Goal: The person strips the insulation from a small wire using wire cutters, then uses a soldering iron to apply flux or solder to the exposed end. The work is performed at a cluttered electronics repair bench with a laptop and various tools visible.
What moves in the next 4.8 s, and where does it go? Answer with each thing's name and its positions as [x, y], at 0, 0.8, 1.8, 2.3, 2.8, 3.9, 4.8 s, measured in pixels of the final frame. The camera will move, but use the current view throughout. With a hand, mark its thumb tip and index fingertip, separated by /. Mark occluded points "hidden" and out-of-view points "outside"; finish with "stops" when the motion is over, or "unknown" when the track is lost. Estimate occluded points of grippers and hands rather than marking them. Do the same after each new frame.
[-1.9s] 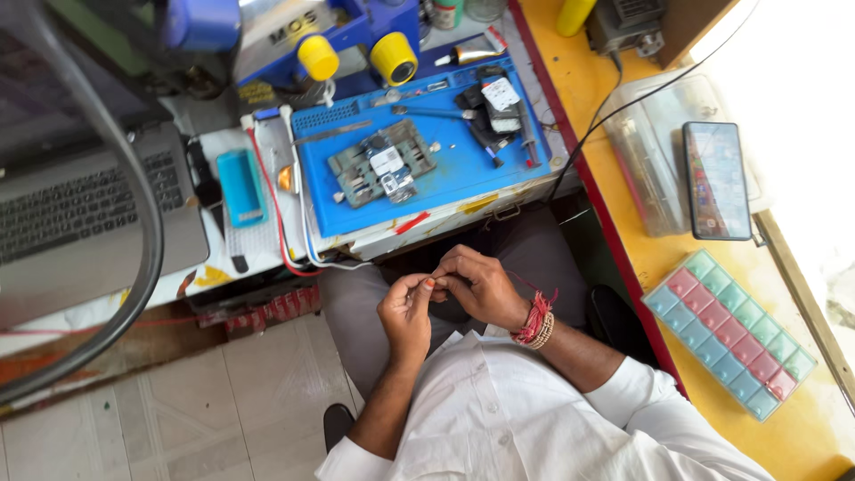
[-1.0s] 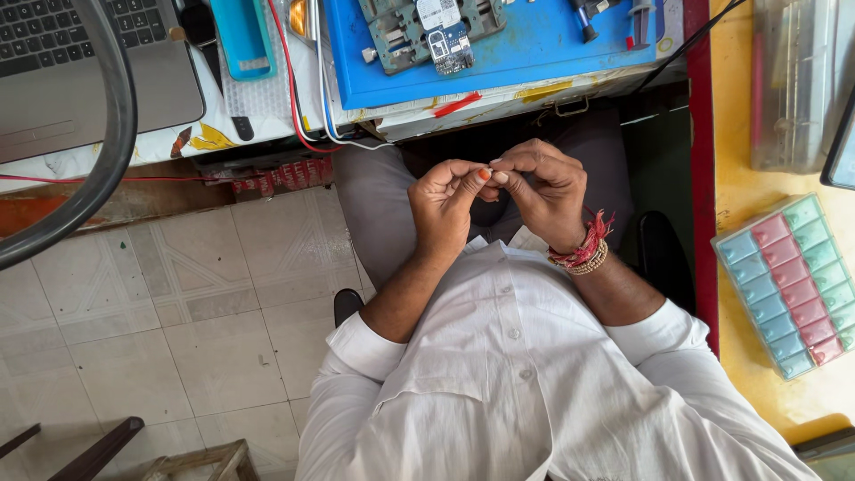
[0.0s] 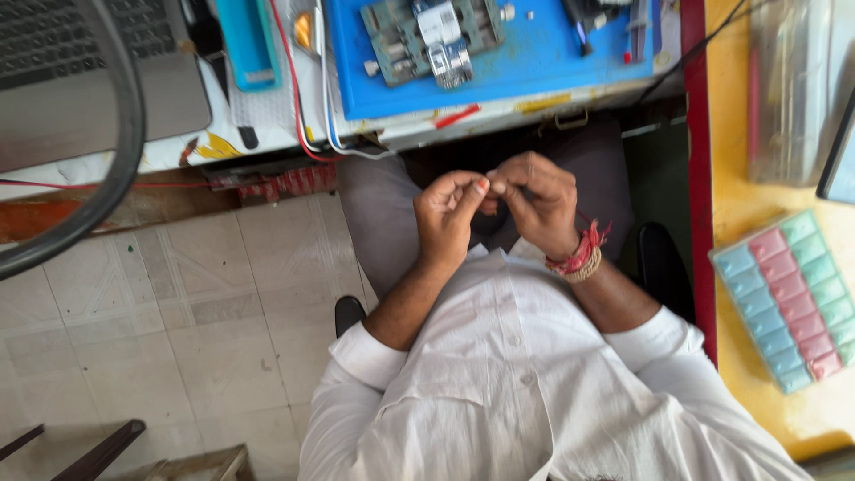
small thin wire: [489, 182] [487, 191] [480, 185] [480, 189] [478, 198] hidden hidden
left hand: [481, 184]/[488, 183] [481, 191]/[485, 189] [475, 187]/[476, 183] [476, 191]/[479, 188] [474, 194]/[478, 194] [477, 202]/[476, 201] [481, 190]/[478, 193]
right hand: [495, 181]/[496, 181] [487, 190]/[490, 183] [488, 181]/[488, 181] [488, 188]/[484, 187] [485, 187]/[481, 191] outside outside

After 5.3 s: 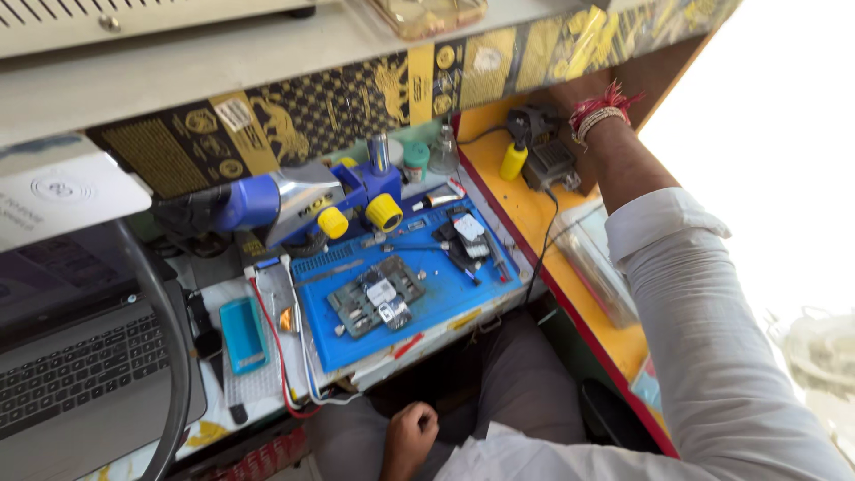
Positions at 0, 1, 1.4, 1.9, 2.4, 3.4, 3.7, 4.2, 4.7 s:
blue-handled wire cutters: hidden [475, 427] [457, 480] [446, 449] [440, 416] [442, 420] stops
left hand: [435, 415]/[432, 413] [429, 430]/[430, 432] [384, 411]/[388, 411] [388, 407]/[392, 404] [410, 410]/[413, 406] [413, 411]/[419, 408] [414, 411]/[419, 408] [414, 413]/[420, 411] [417, 417]/[422, 415]
right hand: [548, 80]/[550, 60] [465, 418]/[449, 411] outside/[450, 472] [451, 468]/[429, 449] [441, 427]/[437, 407] [442, 432]/[439, 412] [442, 433]/[440, 410] [443, 434]/[439, 412] [446, 434]/[436, 421]

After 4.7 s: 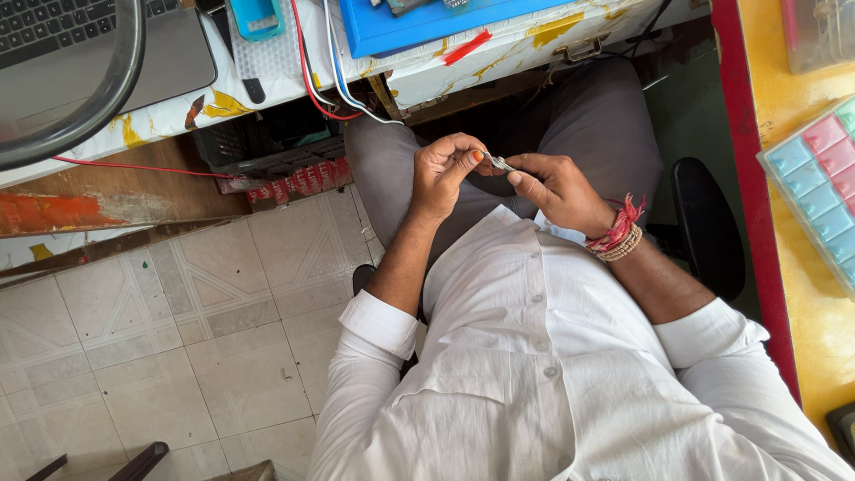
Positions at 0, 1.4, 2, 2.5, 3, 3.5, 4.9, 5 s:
blue-handled wire cutters: [510, 168] [514, 183] [515, 172] [515, 194] [529, 156] [522, 168] [524, 134] [521, 141]
small thin wire: [485, 152] [487, 161] [482, 151] [487, 167] [497, 166] [498, 165] [501, 143] [500, 145]
left hand: [478, 151]/[484, 152] [483, 157]/[486, 160] [477, 150]/[481, 151] [483, 165]/[486, 166] [492, 165]/[493, 166] [496, 163]/[495, 165] [498, 144]/[497, 144] [496, 145]/[495, 145]
right hand: [509, 176]/[498, 163] [516, 177]/[499, 191] [508, 180]/[516, 155] [520, 182]/[499, 202] [512, 165]/[505, 160] [507, 169]/[508, 163] [508, 149]/[505, 147] [505, 149]/[505, 143]

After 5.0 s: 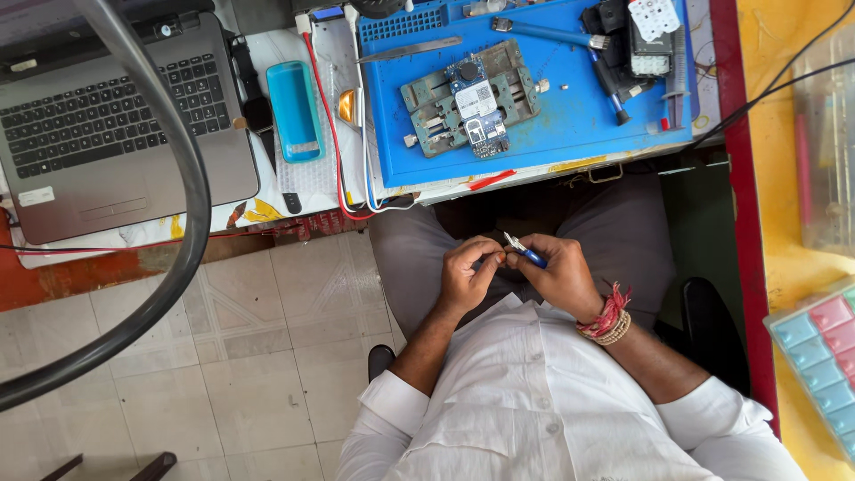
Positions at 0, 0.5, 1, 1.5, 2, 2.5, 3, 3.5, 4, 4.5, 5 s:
blue-handled wire cutters: [526, 253] [531, 243] [518, 264] [529, 244] [529, 260] [524, 264] [536, 259] [516, 272] [512, 278] [523, 261] [514, 266]
small thin wire: [506, 254] [506, 256] [503, 256] [500, 256] [501, 257] [500, 257] [498, 254] [496, 258] [497, 257] [489, 246] [483, 250]
left hand: [503, 253]/[501, 253] [504, 255]/[502, 255] [493, 251]/[496, 250] [495, 254]/[498, 255] [496, 256]/[500, 255] [495, 254]/[500, 255] [492, 253]/[497, 253] [496, 259]/[500, 257] [493, 254]/[498, 252] [475, 247]/[480, 243] [475, 250]/[481, 246]
right hand: [511, 259]/[512, 250] [510, 254]/[510, 254] [506, 260]/[509, 249] [505, 253]/[505, 250] [507, 260]/[509, 253] [505, 261]/[511, 255] [516, 251]/[522, 248] [501, 268]/[512, 258] [508, 266]/[506, 258] [512, 270]/[524, 248] [502, 278]/[520, 251]

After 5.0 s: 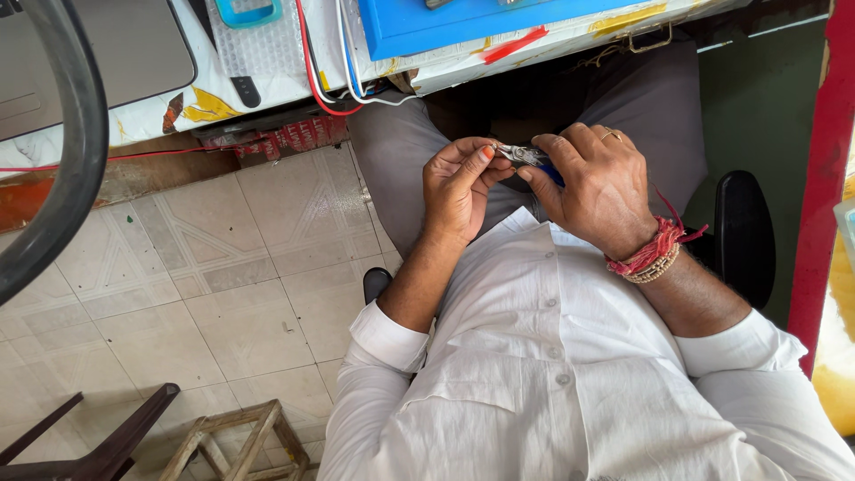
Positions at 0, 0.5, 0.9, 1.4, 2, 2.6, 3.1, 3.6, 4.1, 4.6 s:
right hand: [519, 175]/[541, 140] [522, 179]/[547, 141] [520, 181]/[549, 143] [521, 184]/[552, 145] stops

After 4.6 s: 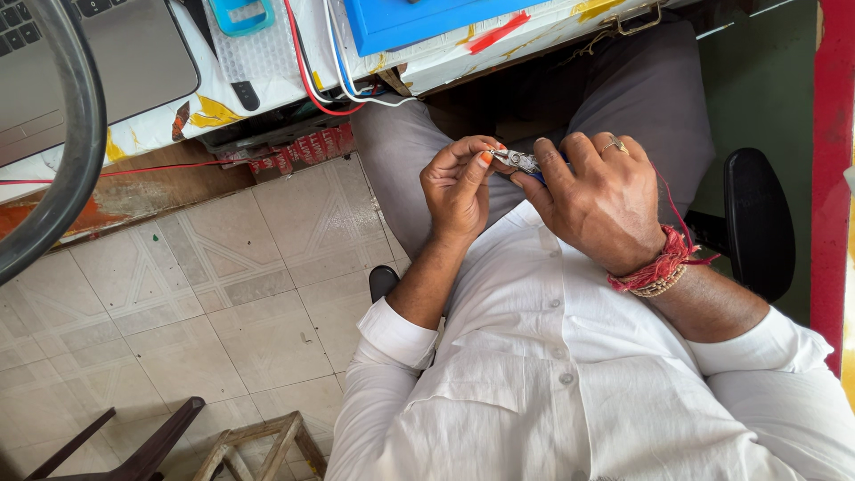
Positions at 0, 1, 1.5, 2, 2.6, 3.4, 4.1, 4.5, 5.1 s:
blue-handled wire cutters: [529, 164] [546, 159] [548, 159] [548, 168] [547, 173] [549, 176] stops
small thin wire: [492, 152] [499, 150] [504, 157] [504, 167] [505, 172] [507, 178] [508, 184] stops
left hand: [483, 154]/[489, 145] [488, 150]/[498, 146] [497, 154]/[501, 151] [502, 163]/[504, 165] [505, 169]/[505, 170] [508, 171]/[506, 175] [509, 179]/[509, 180] stops
right hand: [516, 177]/[545, 145] [529, 177]/[550, 134] [532, 175]/[550, 132] [529, 188]/[547, 143] [528, 196]/[545, 150] [530, 200]/[547, 159] [531, 205]/[543, 162] [531, 204]/[547, 160] [532, 205]/[550, 165]

